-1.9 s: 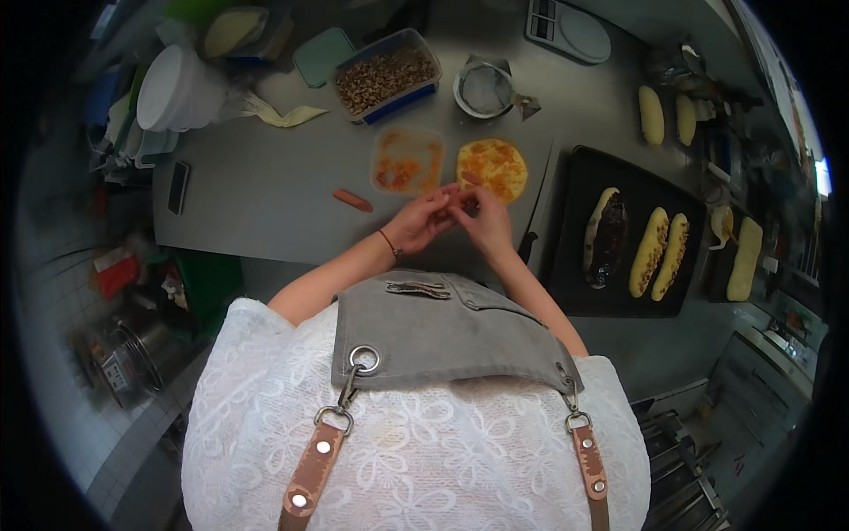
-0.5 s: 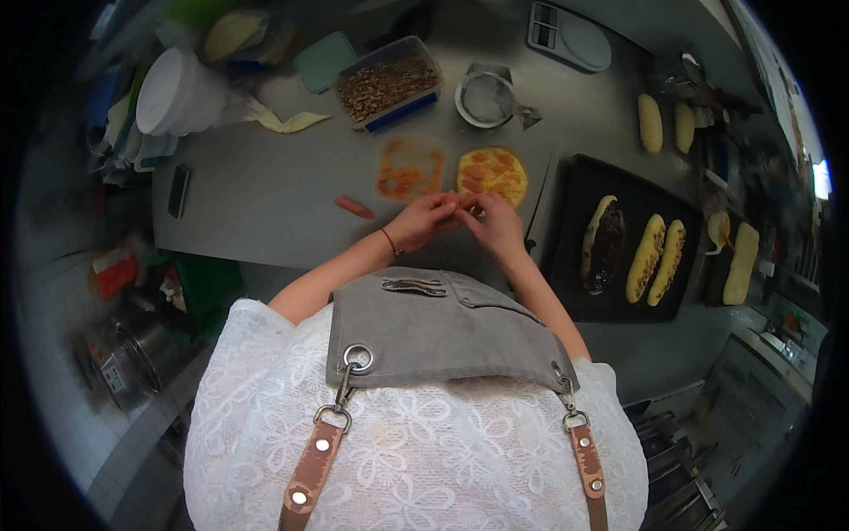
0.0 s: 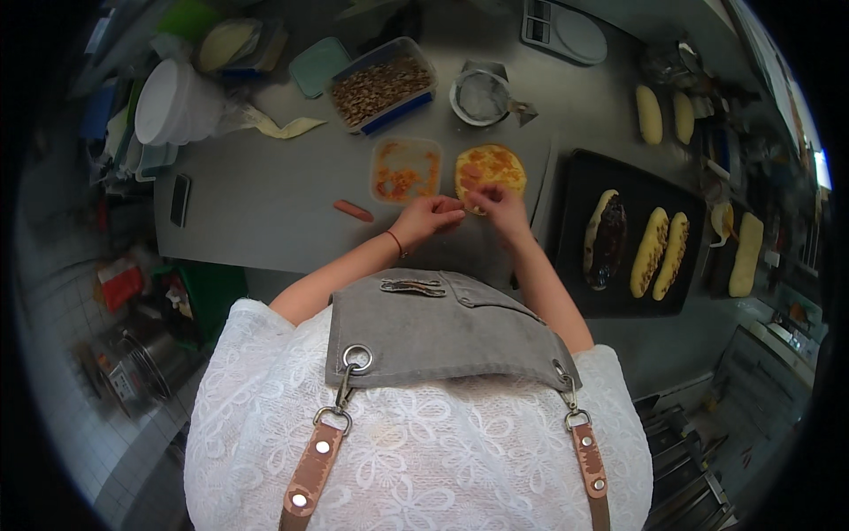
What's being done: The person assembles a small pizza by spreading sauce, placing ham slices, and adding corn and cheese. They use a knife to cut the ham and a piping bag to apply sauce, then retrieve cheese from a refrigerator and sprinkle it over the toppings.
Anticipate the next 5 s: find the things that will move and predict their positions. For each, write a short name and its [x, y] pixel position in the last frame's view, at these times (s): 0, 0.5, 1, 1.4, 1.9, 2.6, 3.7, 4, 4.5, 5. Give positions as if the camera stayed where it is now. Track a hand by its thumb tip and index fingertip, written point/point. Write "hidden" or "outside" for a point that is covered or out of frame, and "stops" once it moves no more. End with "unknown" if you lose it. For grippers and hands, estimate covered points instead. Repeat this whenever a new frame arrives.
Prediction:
left hand: [458, 212]/[461, 211] [452, 201]/[462, 196] [462, 217]/[463, 223] [462, 212]/[465, 211] [454, 198]/[457, 206] [469, 215]/[468, 221] [466, 200]/[468, 193] [458, 189]/[465, 189] [464, 196]/[468, 198] [466, 208]/[461, 205]
right hand: [472, 196]/[474, 193] [477, 153]/[476, 145] [462, 212]/[472, 210] [488, 189]/[491, 183] [486, 153]/[495, 151] [477, 218]/[484, 216] [472, 205]/[476, 200] [505, 166]/[510, 163] [487, 181]/[494, 177] [476, 203]/[480, 200]

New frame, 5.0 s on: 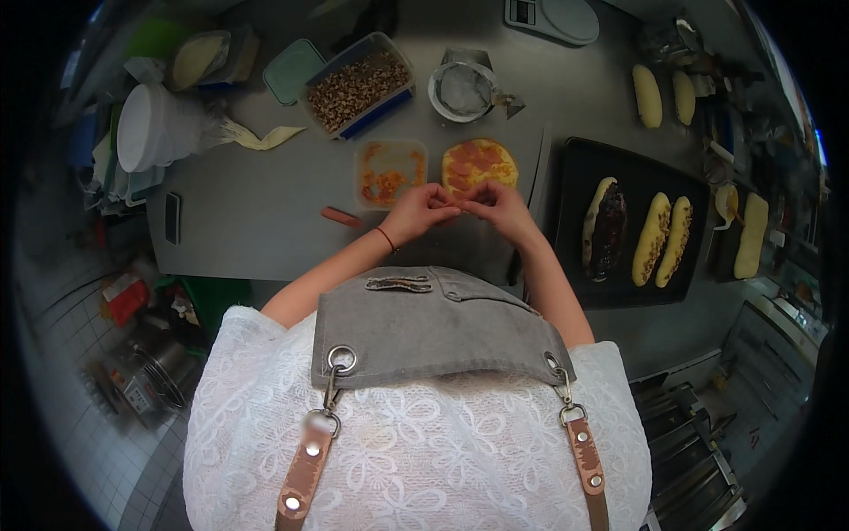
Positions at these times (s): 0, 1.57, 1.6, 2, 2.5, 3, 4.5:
handful of pink ham slices: [455, 203] [460, 214] [461, 212] [450, 203] [456, 210] [478, 180] [474, 169]
left hand: [456, 211]/[451, 207] [458, 214]/[456, 214] [458, 213]/[456, 213] [445, 207]/[453, 202] [454, 216]/[456, 210] [446, 210]/[451, 201] [435, 225]/[441, 210]
right hand: [467, 205]/[470, 200] [468, 219]/[473, 215] [470, 218]/[475, 214] [482, 173]/[488, 173] [459, 216]/[466, 214] [480, 184]/[487, 186] [496, 167]/[509, 168]

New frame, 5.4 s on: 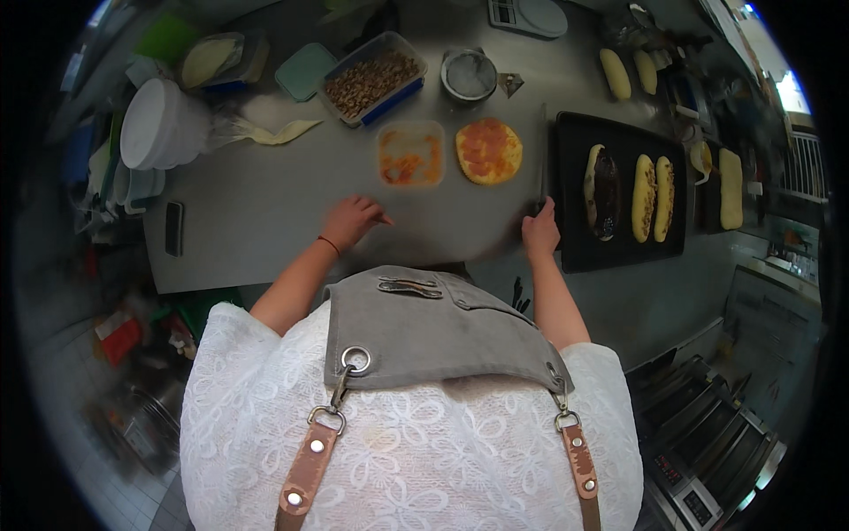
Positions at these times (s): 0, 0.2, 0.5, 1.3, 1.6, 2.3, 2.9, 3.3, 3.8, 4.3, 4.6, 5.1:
long black-handled knife: [543, 175] [550, 182] [468, 230] [415, 255] [420, 263] [417, 254] [423, 260] [419, 258] [404, 235] [432, 266] [423, 260] [410, 243]
piece of pink ham sausage: [379, 216] [382, 228] [378, 229] [389, 220] [389, 220] [393, 219] [394, 219] [393, 217] [397, 218] [400, 218] stops
left hand: [375, 219]/[380, 214] [379, 231]/[384, 227] [371, 236]/[384, 234] [377, 228]/[384, 223] stops
right hand: [531, 215]/[548, 201] [540, 228]/[551, 215] [472, 279]/[471, 258] [454, 308]/[437, 280] [458, 313]/[440, 285] [455, 304]/[438, 277] [462, 308]/[444, 281] [456, 307]/[440, 280] [438, 285]/[422, 256] [468, 319]/[454, 291] [457, 309]/[443, 281] [446, 295]/[430, 267]

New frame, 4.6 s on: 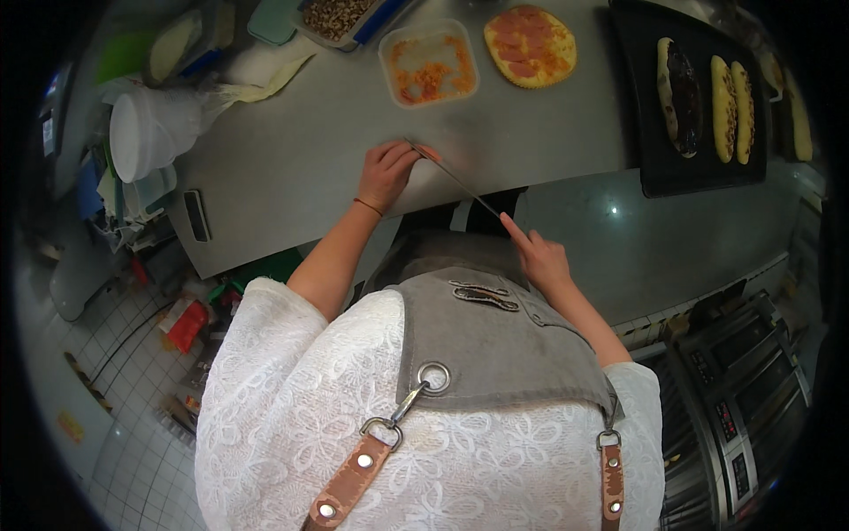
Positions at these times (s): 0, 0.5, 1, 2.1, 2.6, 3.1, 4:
long black-handled knife: [475, 195] [456, 175] [478, 199] [481, 202] [447, 167] [595, 194] [605, 66]
piece of pink ham sausage: [422, 151] [426, 151] [422, 150] [422, 150] [424, 150] [394, 154] [394, 154]
handful of pink ham slices: hidden hidden hidden hidden hidden [394, 162] [524, 137]
left hand: [406, 160]/[421, 155] [407, 159]/[421, 155] [410, 159]/[422, 154] [413, 158]/[421, 156] [413, 158]/[422, 154] [406, 165]/[408, 153] [523, 132]/[531, 130]
right hand: [525, 247]/[505, 217] [511, 230]/[488, 198] [525, 249]/[506, 219] [524, 249]/[511, 222] [490, 218]/[475, 190] [588, 244]/[594, 219] [527, 142]/[533, 129]

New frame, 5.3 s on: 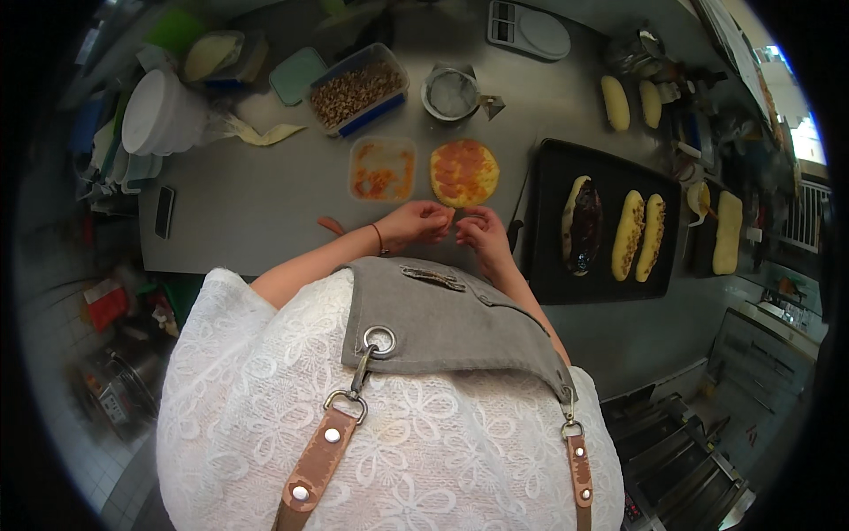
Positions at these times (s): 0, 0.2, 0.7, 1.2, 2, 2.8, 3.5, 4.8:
handful of pink ham slices: [447, 216] [448, 219] [434, 216] [433, 213] [426, 212] [429, 208] [444, 218] [436, 213]
left hand: [447, 219]/[449, 220] [446, 218]/[446, 220] [436, 218]/[437, 216] [433, 215]/[437, 213] [427, 212]/[432, 212] [429, 208]/[434, 203] [439, 220]/[441, 214] [440, 210]/[437, 213]
right hand: [463, 219]/[463, 216] [449, 226]/[450, 225] [479, 197]/[480, 197] [469, 199]/[477, 202] [485, 186]/[486, 186] [477, 191]/[487, 190] [460, 217]/[462, 217] [494, 185]/[499, 178]

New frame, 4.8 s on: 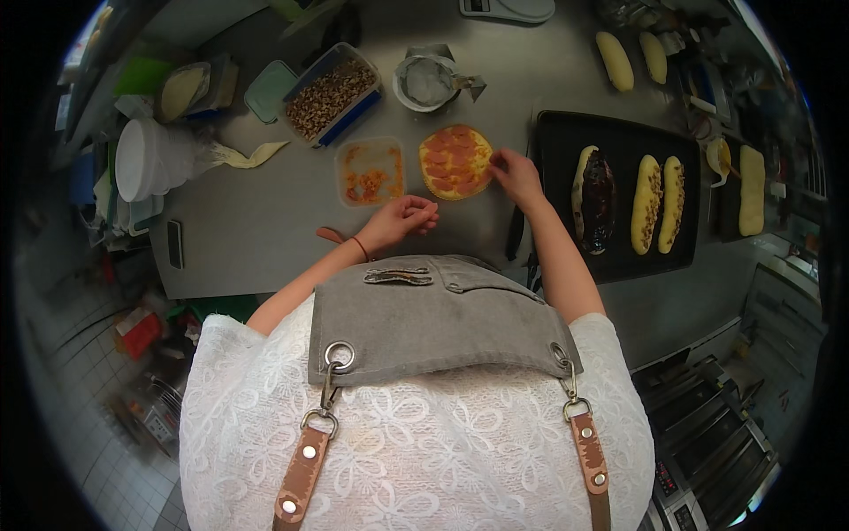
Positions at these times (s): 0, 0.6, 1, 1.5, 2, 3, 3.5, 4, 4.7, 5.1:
piece of pink ham sausage: [332, 235] [332, 235] [332, 235] [332, 235] [332, 235] [332, 235] [336, 235] [341, 235] [378, 176] [293, 201]
sauce-stained clear plastic container: [370, 173] [370, 173] [370, 173] [370, 173] [370, 173] [370, 173] [370, 173] [370, 173] [378, 170] [289, 197]
handful of pink ham slices: [431, 211] [437, 212] [431, 205] [428, 203] [437, 200] [487, 146] [484, 150] stops
left hand: [433, 209]/[433, 210] [434, 213]/[436, 214] [430, 207]/[436, 204] [425, 207]/[431, 196] [435, 199]/[438, 203] [434, 196]/[442, 189] [346, 204]/[347, 195] [338, 238]/[340, 228] [351, 182]/[342, 170] [278, 212]/[274, 207]
right hand: [493, 170]/[497, 161] [448, 210]/[450, 201] [485, 175]/[485, 169] [483, 160]/[488, 150] [442, 208]/[448, 196] [486, 141]/[489, 138] [488, 145]/[498, 141] [481, 214]/[487, 210] [466, 261]/[473, 249] [455, 254]/[463, 250]

